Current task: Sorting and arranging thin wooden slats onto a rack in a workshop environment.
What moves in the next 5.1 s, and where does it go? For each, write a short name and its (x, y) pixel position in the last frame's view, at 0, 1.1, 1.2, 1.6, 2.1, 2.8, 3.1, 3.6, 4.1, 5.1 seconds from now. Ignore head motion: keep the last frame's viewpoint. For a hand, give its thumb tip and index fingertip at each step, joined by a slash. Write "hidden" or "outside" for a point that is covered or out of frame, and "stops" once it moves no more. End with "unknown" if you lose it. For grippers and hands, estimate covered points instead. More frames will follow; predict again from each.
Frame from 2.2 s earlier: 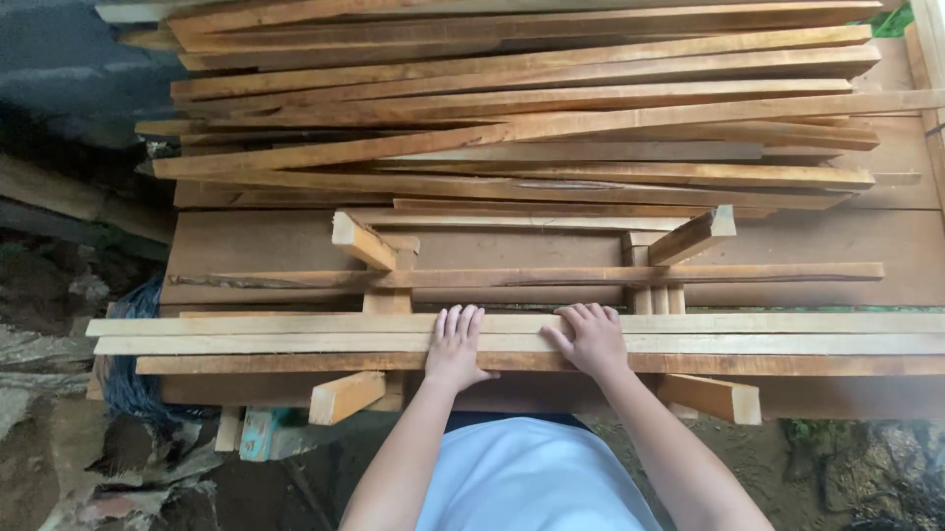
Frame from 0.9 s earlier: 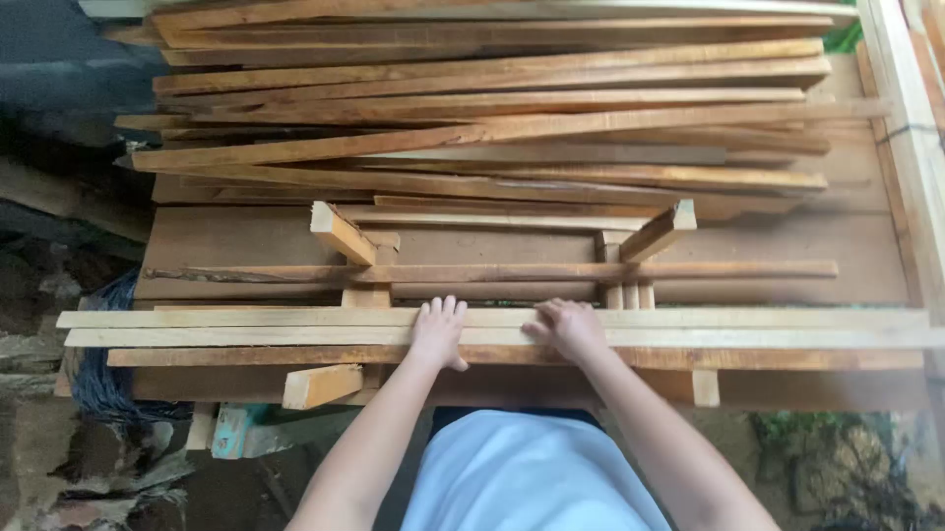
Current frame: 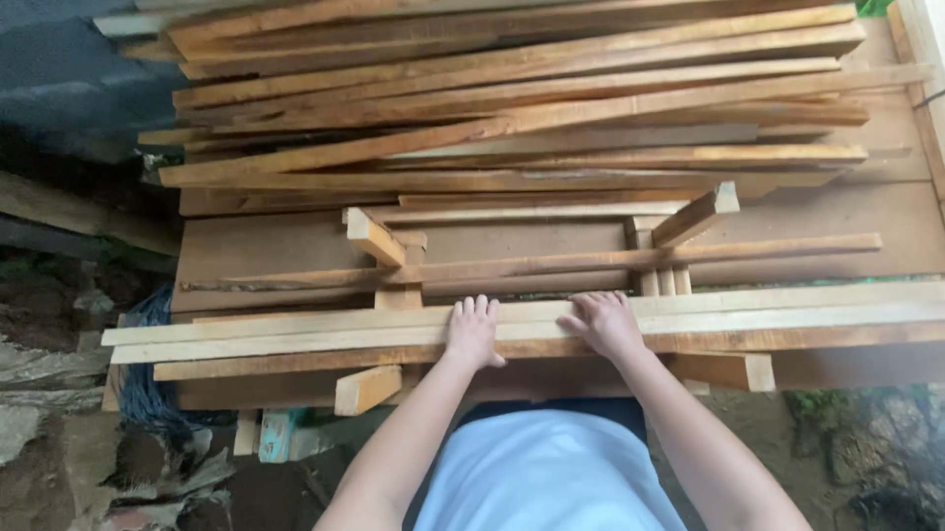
left hand: (496, 367)/(489, 306) (509, 365)/(492, 317) (509, 365)/(492, 316) (510, 368)/(490, 316) stops
right hand: (563, 321)/(570, 303) (566, 336)/(570, 312) (569, 337)/(571, 315) (555, 334)/(558, 310) (547, 326)/(549, 312) (549, 327)/(556, 314) (545, 332)/(553, 313) (550, 336)/(557, 319) (539, 330)/(544, 312) (548, 336)/(561, 315)

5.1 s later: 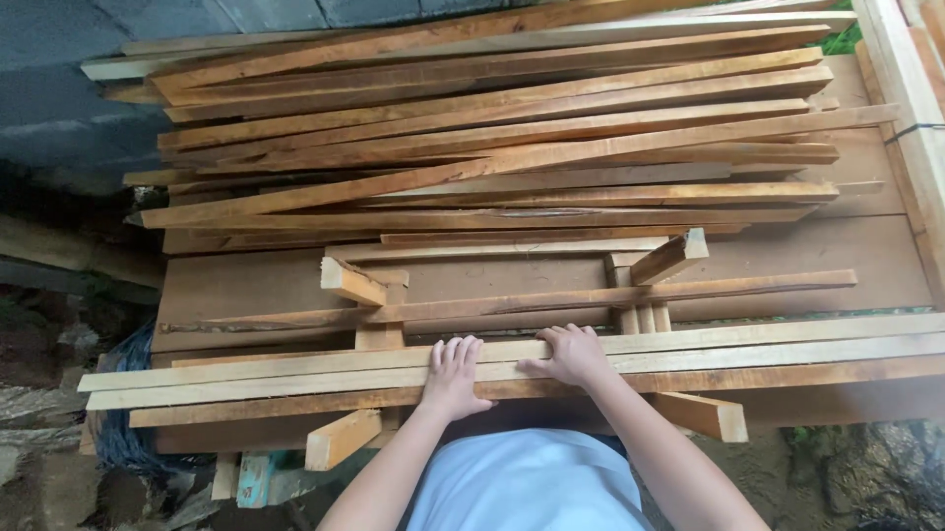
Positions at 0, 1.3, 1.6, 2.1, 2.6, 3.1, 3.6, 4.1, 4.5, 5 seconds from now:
right hand: (524, 364)/(538, 341) (529, 405)/(536, 339) (519, 398)/(534, 335) (523, 360)/(533, 346) (528, 363)/(536, 343) (536, 364)/(542, 345) (524, 360)/(526, 338) (515, 379)/(530, 343) (534, 408)/(531, 339) (535, 405)/(533, 340)

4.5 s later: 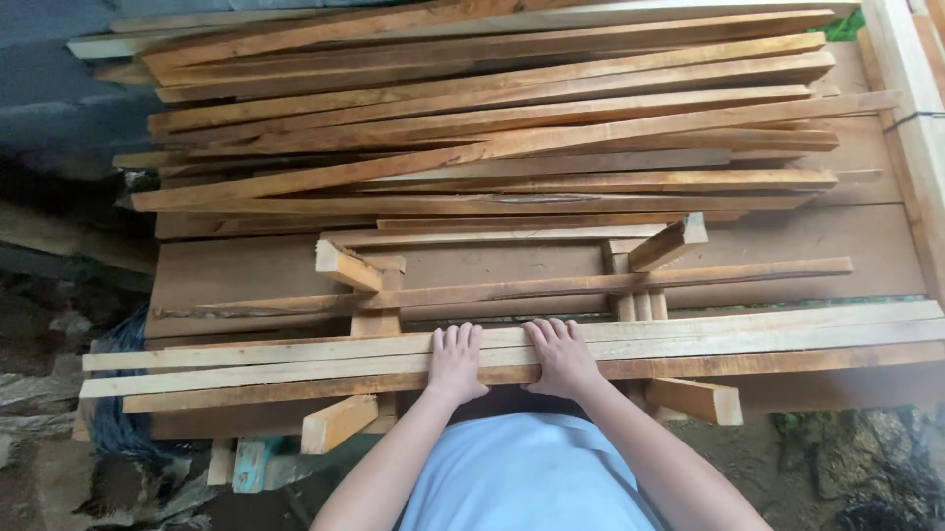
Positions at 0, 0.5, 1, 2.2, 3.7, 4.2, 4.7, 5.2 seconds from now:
brown slat with bark edge: (505, 291) (505, 291) (505, 291) (505, 283) (516, 367) (517, 367) (516, 370) (523, 366)
left hand: (481, 390)/(475, 329) (482, 389)/(477, 328) (484, 387)/(474, 327) (460, 310)/(457, 288) (463, 385)/(460, 357) stops
right hand: (530, 392)/(529, 322) (531, 388)/(530, 323) (530, 388)/(527, 322) (523, 306)/(521, 283) (534, 378)/(533, 351) stops

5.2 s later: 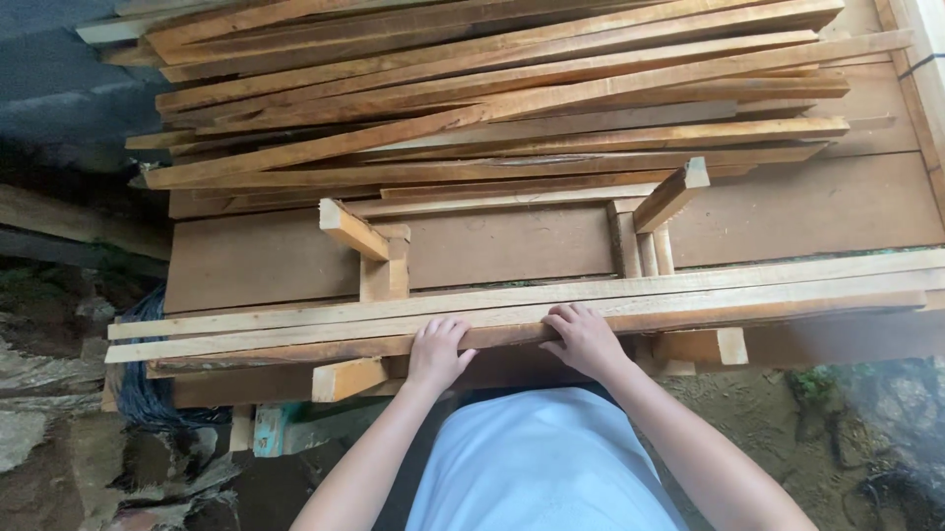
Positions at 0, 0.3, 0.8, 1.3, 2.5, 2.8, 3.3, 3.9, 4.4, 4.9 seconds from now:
long pale wooden slat: (523, 296) (523, 296) (523, 296) (523, 296) (504, 301) (502, 299) (507, 292) (499, 254) stops
brown slat with bark edge: (527, 333) (526, 334) (526, 339) (521, 341) (511, 339) (510, 335) (515, 327) (509, 286) stops
long tan wooden slat: (524, 105) (524, 105) (524, 105) (524, 105) (524, 105) (524, 105) (524, 105) (504, 103) (477, 102) (477, 102)
tan slat with pointed end: (520, 77) (520, 77) (520, 77) (520, 77) (520, 77) (520, 77) (520, 77) (520, 77) (507, 68) (507, 100)
left hand: (472, 355)/(468, 331) (474, 353)/(472, 327) (481, 355)/(475, 330) (483, 356)/(475, 336) (485, 358)/(483, 331) (488, 355)/(485, 330) (507, 340)/(488, 336) (463, 162)/(448, 124) (471, 118)/(448, 92) (465, 150)/(451, 122)
right hand: (545, 350)/(545, 322) (548, 349)/(550, 321) (540, 352)/(537, 322) (540, 352)/(545, 329) (501, 297)/(518, 296) (501, 295)/(526, 301) (506, 297)/(525, 301) (546, 147)/(547, 103) (530, 103)/(543, 69) (525, 130)/(550, 100)

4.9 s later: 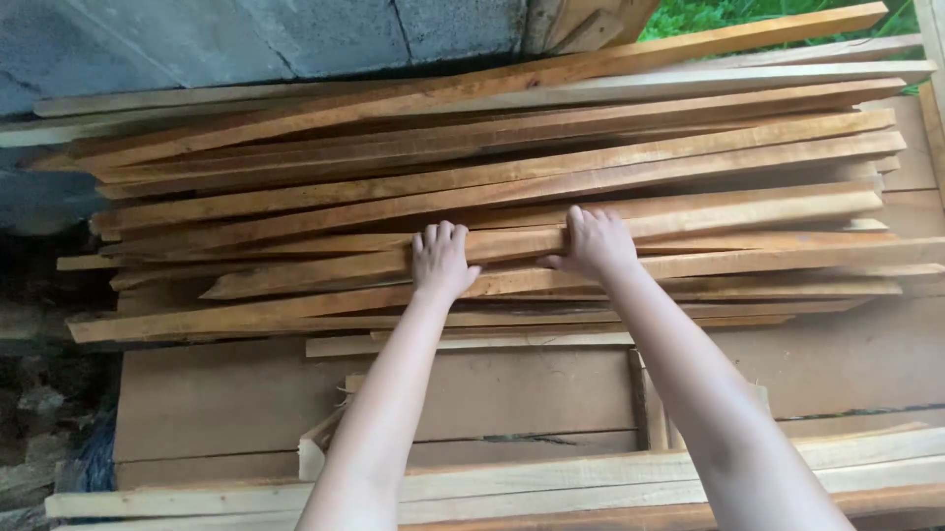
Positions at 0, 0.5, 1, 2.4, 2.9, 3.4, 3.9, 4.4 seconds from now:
wide pale pinkish slat: (480, 77) (480, 77) (480, 77) (462, 96) (473, 135) (485, 191) (511, 272) (502, 369)
long cream wooden slat: (480, 102) (480, 102) (480, 102) (460, 112) (469, 156) (477, 186) (498, 267) (518, 269)
tan slat with pointed end: (532, 240) (549, 267) (532, 254) (532, 254) (532, 254) (532, 254) hidden hidden
orange-brown wooden slat: (487, 83) (487, 83) (494, 79) (495, 128) (495, 128) hidden hidden hidden
left hand: (476, 270)/(460, 235) (485, 238)/(461, 246) (444, 144)/(400, 85) (443, 103)/(419, 102) (455, 143)/(423, 133) (455, 210)/(431, 182) (454, 294)/(446, 261) (447, 388)/(435, 341)
right hand: (548, 262)/(578, 226) (559, 249)/(582, 237) (559, 147)/(572, 74) (476, 102)/(514, 96) (489, 167)/(513, 132) (508, 221)/(517, 174) (526, 292)/(520, 256) (560, 389)/(565, 345)

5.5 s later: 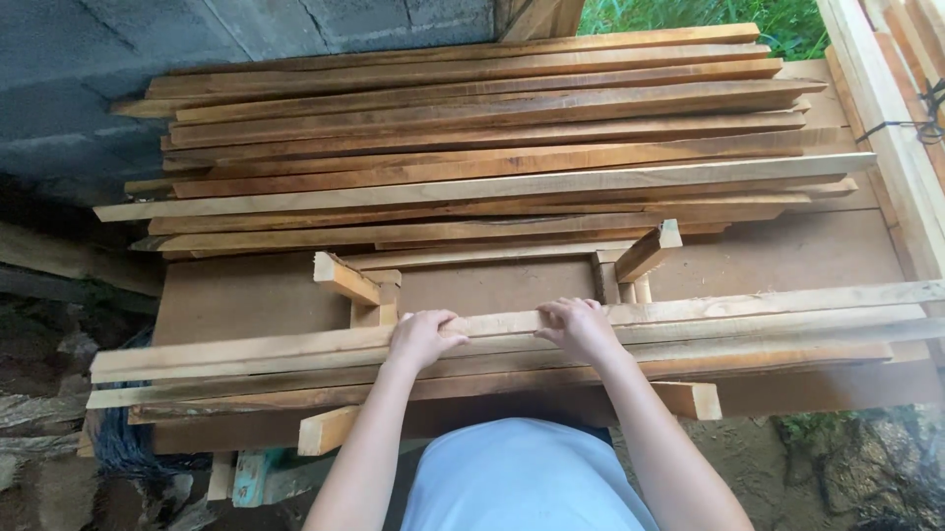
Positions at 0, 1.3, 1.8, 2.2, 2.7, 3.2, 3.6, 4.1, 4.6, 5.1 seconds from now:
wide pale pinkish slat: (514, 323) (508, 347) (506, 343) (504, 345) (496, 349) (494, 353) (492, 350) (496, 350) (503, 349) (503, 356)
left hand: (461, 342)/(454, 323) (472, 389)/(455, 346) (469, 372)/(451, 343) (473, 373)/(449, 344) (479, 381)/(452, 346) stops
right hand: (541, 336)/(539, 310) (538, 364)/(541, 341) (534, 359)/(538, 336) (529, 358)/(539, 336) (497, 365)/(502, 340) (489, 370)/(500, 345) (482, 368)/(500, 349) (493, 368)/(496, 344) (494, 368)/(500, 343) (500, 375)/(505, 350)

